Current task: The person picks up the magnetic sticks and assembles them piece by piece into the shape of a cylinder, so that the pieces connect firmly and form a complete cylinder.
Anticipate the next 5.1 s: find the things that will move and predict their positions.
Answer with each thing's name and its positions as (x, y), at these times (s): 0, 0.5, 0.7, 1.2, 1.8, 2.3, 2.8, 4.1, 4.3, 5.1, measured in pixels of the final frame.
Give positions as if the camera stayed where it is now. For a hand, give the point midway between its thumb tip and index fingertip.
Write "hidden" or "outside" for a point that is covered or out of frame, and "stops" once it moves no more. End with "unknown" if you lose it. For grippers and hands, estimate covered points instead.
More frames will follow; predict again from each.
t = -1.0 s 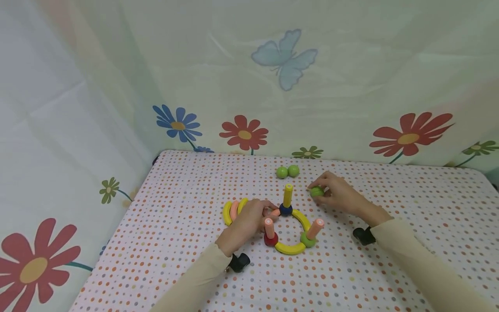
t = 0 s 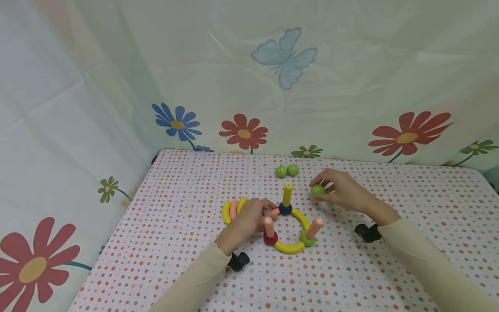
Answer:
green magnetic ball: (317, 190) (293, 179) stops
green magnetic ball: (293, 170) (293, 170) (293, 170) (293, 170) (293, 170) (294, 171) (308, 191) (327, 196) (327, 210) (322, 218)
right hand: (323, 193) (298, 186) (296, 188) (297, 189) (303, 162) (304, 177) (313, 195) (332, 205) (332, 222) (324, 226)

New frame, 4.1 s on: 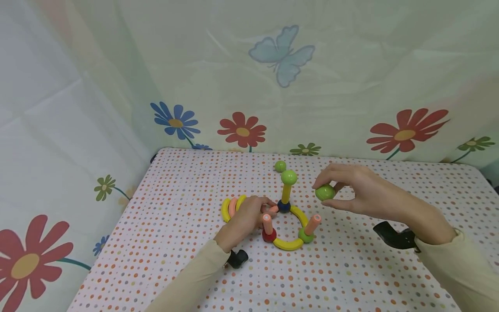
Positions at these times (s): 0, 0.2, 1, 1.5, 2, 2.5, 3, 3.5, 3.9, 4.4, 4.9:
green magnetic ball: (325, 192) (325, 207) (320, 214) stops
green magnetic ball: (281, 166) (281, 166) (281, 166) (281, 166) (281, 166) (282, 168) (272, 191) (256, 196) (257, 196) (266, 217) (267, 216)
left hand: (287, 211) (287, 211) (288, 211) (287, 212) (284, 173) (294, 173) (286, 194) (272, 199) (272, 203) (284, 224) (284, 222)
right hand: (330, 201) (330, 218) (321, 223) (317, 241) (313, 242) (315, 241) (314, 241) (314, 241) (314, 240) (314, 240) (311, 237)

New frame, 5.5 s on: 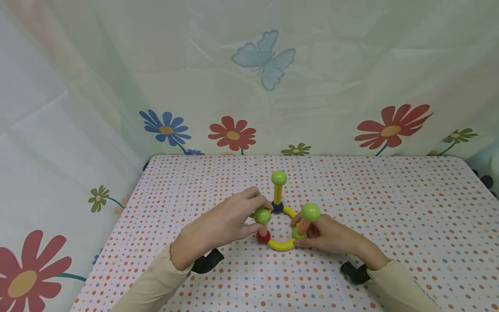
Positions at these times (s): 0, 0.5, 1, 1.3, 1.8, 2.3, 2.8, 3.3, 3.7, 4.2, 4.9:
yellow curved magnetic stick: (234, 207) (234, 207) (245, 204) (247, 208) (246, 200) (260, 188) stops
left hand: (278, 222) (262, 208) (256, 206) (257, 210) (259, 200) (274, 188) (276, 184) (273, 184) (274, 183) (267, 185) (280, 235)
right hand: (304, 236) (303, 235) (304, 236) (308, 235) (305, 177) (287, 181) (286, 177) (267, 218) (267, 218) (286, 185) (294, 204)

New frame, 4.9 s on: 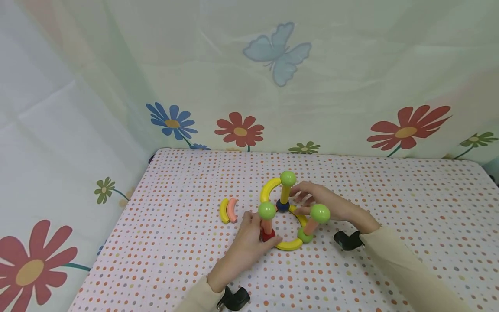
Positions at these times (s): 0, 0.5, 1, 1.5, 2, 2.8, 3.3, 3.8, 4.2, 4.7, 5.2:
green magnetic ball: (288, 179) (295, 180) (320, 200) (307, 220) stops
green magnetic ball: (320, 213) (319, 220) (293, 232) (261, 214) stops
green magnetic ball: (267, 211) (267, 207) (276, 185) (290, 180) stops
yellow curved magnetic stick: (269, 186) (274, 184) (300, 183) (310, 193) (305, 196) stops
pink curved magnetic stick: (231, 210) (231, 210) (231, 210) (231, 210) (231, 210) (231, 210) (231, 210) (236, 210) (239, 211) (242, 211) (253, 188)
left hand: (286, 235) (283, 231) (286, 211) (292, 204) (269, 213) (281, 228) (278, 229) (253, 203) (248, 201) (255, 211) (269, 188)
right hand: (301, 204) (295, 209) (312, 219) (310, 238) (327, 213) (308, 182) (307, 179) (297, 179) stops

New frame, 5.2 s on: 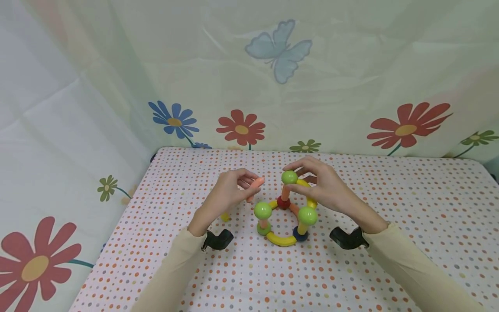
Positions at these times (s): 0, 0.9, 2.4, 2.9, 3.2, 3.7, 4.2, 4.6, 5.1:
green magnetic ball: (308, 216) (308, 216) (308, 216) (308, 218) (292, 229) (264, 211) stops
green magnetic ball: (263, 211) (263, 211) (263, 211) (263, 207) (266, 193) (282, 178) stops
green magnetic ball: (289, 178) (289, 180) (289, 180) (292, 179) (309, 191) (310, 211) stops
yellow curved magnetic stick: (309, 192) (309, 192) (309, 192) (309, 195) (312, 216) (287, 224) stops
pink curved magnetic stick: (255, 185) (264, 190) (268, 185) (270, 183) (287, 181) (304, 187) stops
yellow curved magnetic stick: (225, 217) (225, 217) (225, 217) (225, 217) (225, 217) (225, 217) (225, 217) (225, 202) (226, 203)
left hand: (271, 186) (282, 180) (276, 221) (279, 226) (281, 217) (291, 202) (276, 202) (237, 199) (239, 203)
right hand: (297, 181) (283, 191) (315, 197) (294, 206) (306, 216) (312, 231) (320, 191) (293, 179) (293, 181)

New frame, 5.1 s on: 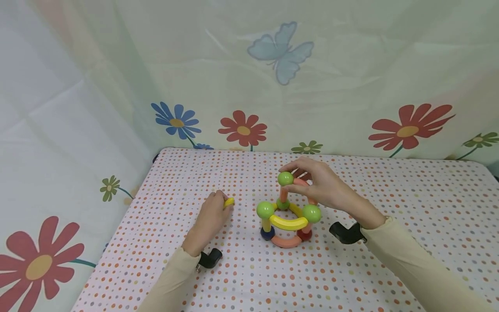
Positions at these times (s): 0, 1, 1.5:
yellow curved magnetic stick: (228, 203) (265, 188) (260, 193)
left hand: (241, 204) (284, 181) (281, 181)
right hand: (295, 182) (295, 182) (277, 203)

